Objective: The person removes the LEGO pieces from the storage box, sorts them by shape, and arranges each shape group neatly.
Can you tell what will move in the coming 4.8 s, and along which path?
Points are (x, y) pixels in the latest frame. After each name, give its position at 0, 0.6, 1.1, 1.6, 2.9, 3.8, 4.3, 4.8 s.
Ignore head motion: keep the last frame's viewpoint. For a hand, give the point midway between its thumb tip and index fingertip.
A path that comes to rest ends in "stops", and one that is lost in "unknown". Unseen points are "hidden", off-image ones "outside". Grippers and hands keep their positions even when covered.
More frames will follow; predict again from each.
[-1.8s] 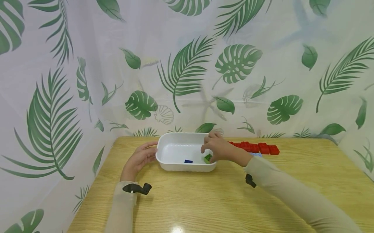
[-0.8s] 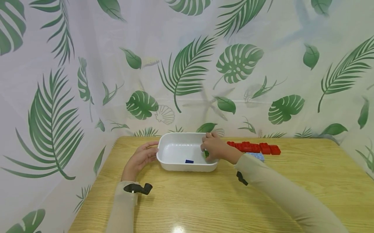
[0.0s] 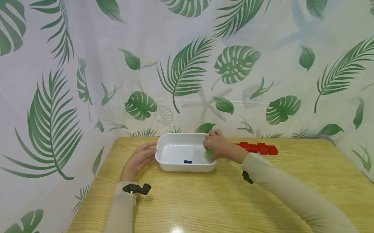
lime green square LEGO brick: (209, 153) (211, 148) (221, 145) (234, 144) (267, 156) stops
right hand: (213, 152) (214, 147) (226, 143) (239, 143) (269, 153) stops

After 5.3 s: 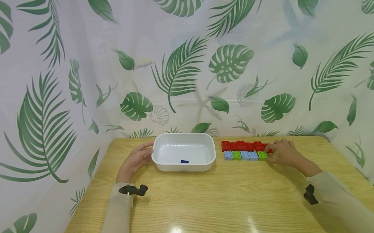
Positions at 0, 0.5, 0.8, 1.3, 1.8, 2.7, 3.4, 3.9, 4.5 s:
right hand: (265, 153) (264, 154) (262, 152) (251, 143) (222, 139) (191, 154) stops

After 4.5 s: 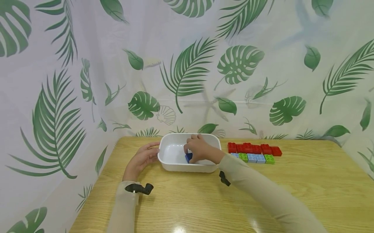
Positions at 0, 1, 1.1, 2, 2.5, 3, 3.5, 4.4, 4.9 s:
dark blue square LEGO brick: (189, 157) (208, 139) (211, 138) (246, 136) (265, 139) (278, 148) (281, 157) (282, 160) (281, 160)
right hand: (194, 155) (213, 138) (215, 138) (249, 135) (266, 137) (279, 145) (281, 152) (282, 157) (281, 158)

